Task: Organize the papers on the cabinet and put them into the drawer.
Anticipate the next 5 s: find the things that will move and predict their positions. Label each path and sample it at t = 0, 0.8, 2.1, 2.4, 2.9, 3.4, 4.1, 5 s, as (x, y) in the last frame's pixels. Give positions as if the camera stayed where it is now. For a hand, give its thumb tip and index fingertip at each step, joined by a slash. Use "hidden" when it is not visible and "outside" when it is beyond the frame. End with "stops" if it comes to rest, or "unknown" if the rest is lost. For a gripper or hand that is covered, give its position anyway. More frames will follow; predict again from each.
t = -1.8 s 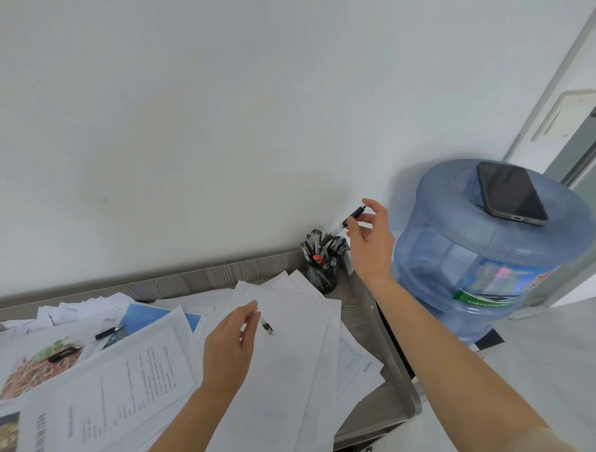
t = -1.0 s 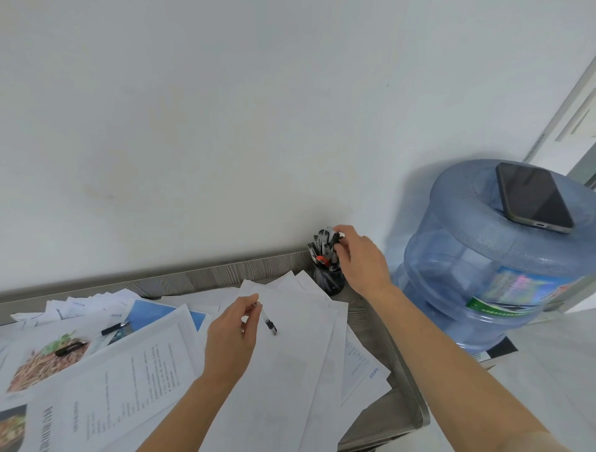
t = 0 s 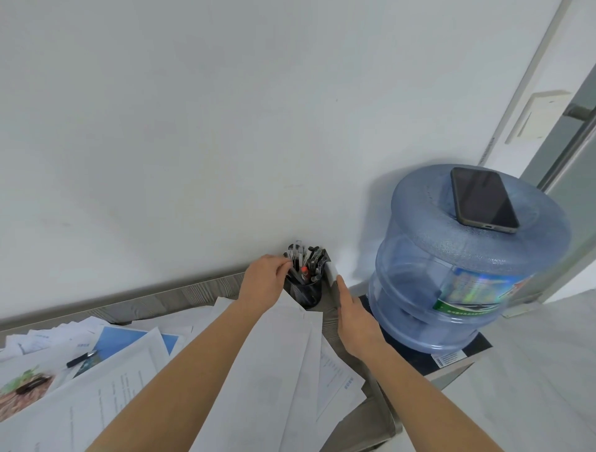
black capped pen: (57, 372) (57, 372) (115, 336) (209, 287) (297, 254) (296, 264) hidden hidden
stack of printed papers: (93, 396) (93, 396) (100, 426) (77, 434) (95, 418) (95, 418) (95, 418) (166, 413)
left hand: (288, 264)/(289, 263) (80, 430)/(48, 411) (42, 419)/(32, 414) (130, 365)/(118, 346) (263, 360)/(251, 324) (264, 361)/(252, 324) (227, 352)/(215, 322) (157, 383)/(136, 361)
right hand: (343, 317)/(344, 274) (187, 363)/(181, 351) (146, 333)/(145, 328) (233, 275)/(233, 269) (317, 245)/(317, 240) (309, 256)/(308, 272) (286, 355)/(305, 346) (257, 365)/(274, 337)

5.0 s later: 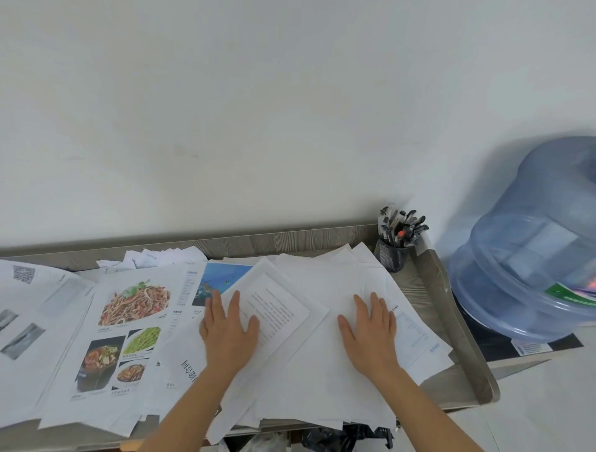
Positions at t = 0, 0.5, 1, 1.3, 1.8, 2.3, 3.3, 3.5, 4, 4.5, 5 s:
stack of printed papers: (251, 340) (286, 333) (295, 333) (291, 332) (252, 348) (279, 338) (306, 337) (310, 325) (312, 333) (312, 336) (325, 300)
left hand: (253, 312)/(233, 290) (253, 318)/(226, 305) (268, 319)/(232, 303) (219, 323)/(177, 317) (218, 319)/(183, 323) (245, 322)/(214, 307) (262, 315)/(247, 301) (244, 314)/(231, 298) (271, 328)/(252, 310) (280, 326)/(252, 301) (244, 290)/(218, 285)
right hand: (343, 314)/(358, 292) (322, 320)/(350, 293) (329, 327)/(346, 298) (315, 334)/(342, 304) (304, 318)/(329, 292) (328, 312)/(355, 294) (335, 306)/(332, 299) (339, 293)/(333, 284) (339, 303)/(335, 298) (341, 310)/(337, 304) (364, 279)/(358, 260)

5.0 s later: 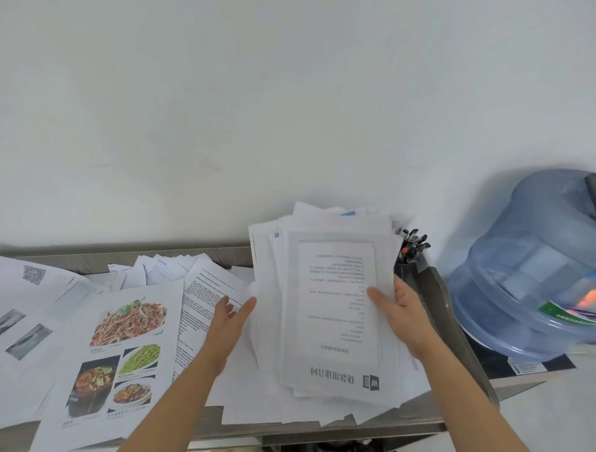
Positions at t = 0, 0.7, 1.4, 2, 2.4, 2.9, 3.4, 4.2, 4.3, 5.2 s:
stack of printed papers: (333, 309) (323, 283) (337, 269) (340, 269) (343, 269) (347, 266) (358, 256) (327, 285) (329, 284) (336, 280)
white sheet with faint pictures: hidden hidden hidden (241, 255) (223, 240) (151, 214) (310, 297) (313, 275) (318, 273) (336, 283)
left hand: (256, 297)/(229, 292) (277, 283)/(268, 262) (260, 233)/(276, 236) (241, 271)/(248, 270) (185, 221)/(194, 223) (135, 130)/(137, 133) (281, 205)/(280, 201) (281, 275)/(266, 236) (288, 271)/(274, 234) (295, 290)/(291, 266)
right hand: (371, 289)/(366, 272) (362, 278)/(356, 262) (385, 257)/(382, 241) (390, 245)/(387, 231) (386, 239)/(379, 234) (393, 227)/(388, 225) (365, 238)/(354, 232) (375, 259)/(365, 244) (382, 259)/(375, 247) (386, 275)/(382, 258)

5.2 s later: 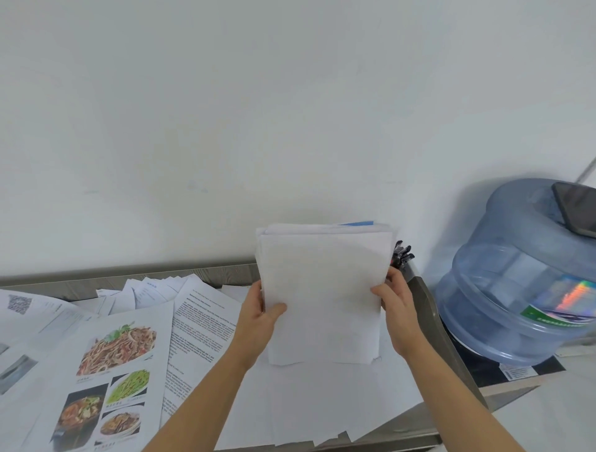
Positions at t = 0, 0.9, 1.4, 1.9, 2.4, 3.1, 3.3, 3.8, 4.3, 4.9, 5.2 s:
stack of printed papers: (324, 295) (314, 281) (312, 284) (304, 317) (269, 353) (248, 362) (249, 360) (260, 365) (262, 372) stops
white sheet with faint pictures: (324, 298) (314, 288) (312, 286) (304, 317) (269, 353) (248, 362) (249, 360) (260, 365) (262, 372) hidden hidden
sheets with handwritten words: hidden hidden (394, 366) (394, 366) (359, 350) (337, 363) (333, 366) (339, 349) (367, 251) (265, 370) (260, 370)
blank white sheet: hidden hidden hidden hidden hidden hidden hidden hidden (358, 416) (346, 375) (341, 370)
left hand: (285, 307)/(280, 283) (274, 293)/(259, 268) (272, 305)/(274, 292) (258, 331)/(264, 323) (227, 363)/(230, 348) (207, 369)/(214, 361) (207, 367)/(214, 363) (213, 375)/(216, 365) (217, 381)/(221, 371) (234, 374)/(221, 367) (228, 377)/(219, 367)
right hand: (371, 288)/(368, 271) (359, 276)/(354, 267) (361, 293)/(358, 300) (358, 308)/(351, 310) (357, 338)/(375, 321) (383, 346)/(389, 352) (351, 346)/(380, 351) (365, 343)/(374, 326) (383, 282)/(399, 263) (339, 347)/(364, 339) (359, 365)/(377, 371)

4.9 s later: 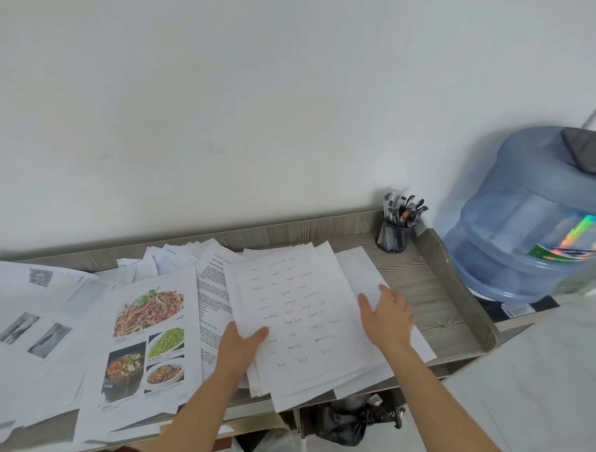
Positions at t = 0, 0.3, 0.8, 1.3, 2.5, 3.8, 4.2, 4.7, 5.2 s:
stack of printed papers: (289, 324) (288, 323) (293, 327) (294, 325) (293, 280) (298, 329) (324, 324) (333, 323) (352, 310)
sheets with handwritten words: (298, 317) (292, 318) (296, 326) (269, 332) hidden hidden hidden hidden hidden
blank white sheet: (372, 317) (366, 315) (368, 209) (302, 323) (290, 283) (293, 329) (320, 323) (330, 322) (349, 309)
food menu sheets: (144, 345) (144, 345) (144, 345) (144, 345) (144, 345) (190, 330) (215, 334) (234, 340) (257, 341)
left hand: (266, 325)/(251, 322) (259, 329)/(249, 322) (258, 333)/(250, 322) (241, 314)/(249, 315) (246, 290)/(229, 269) (213, 306)/(201, 289) (222, 302)/(184, 285) (238, 303)/(222, 295) (251, 310)/(242, 312)
right hand: (361, 295)/(382, 288) (380, 310)/(397, 315) (421, 211)/(421, 212) (341, 302)/(346, 305) (347, 274)/(340, 267) (339, 309)/(334, 306) (368, 308)/(363, 307) (372, 307)/(369, 304) (390, 302)/(383, 299)

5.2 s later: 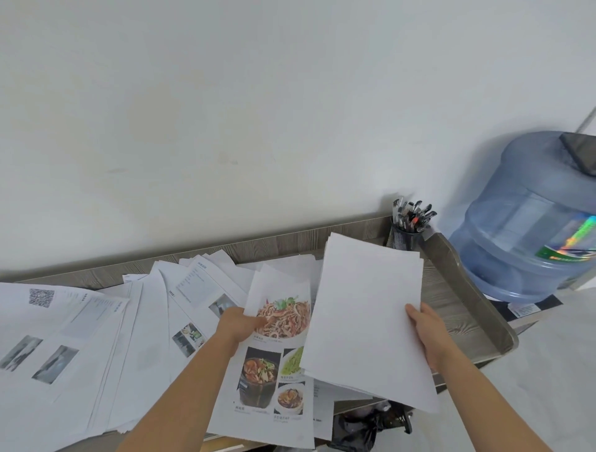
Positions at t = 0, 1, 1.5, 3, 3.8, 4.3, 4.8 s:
stack of printed papers: (369, 317) (306, 342) (306, 347) (317, 278) (321, 269) (392, 322) (399, 324)
blank white sheet: (369, 317) (306, 342) (306, 347) (317, 281) (321, 272) (392, 322) (399, 324)
left hand: (267, 322)/(257, 325) (276, 318)/(265, 313) (275, 320)/(268, 314) (265, 271)/(258, 241) (273, 297)/(278, 284) (351, 318)/(346, 306) (251, 319)/(246, 304)
right hand: (407, 307)/(399, 305) (340, 303)/(345, 303) (334, 316)/(341, 314) (377, 261)/(373, 243) (371, 275)/(365, 284) (421, 312)/(435, 304) (332, 290)/(331, 283)

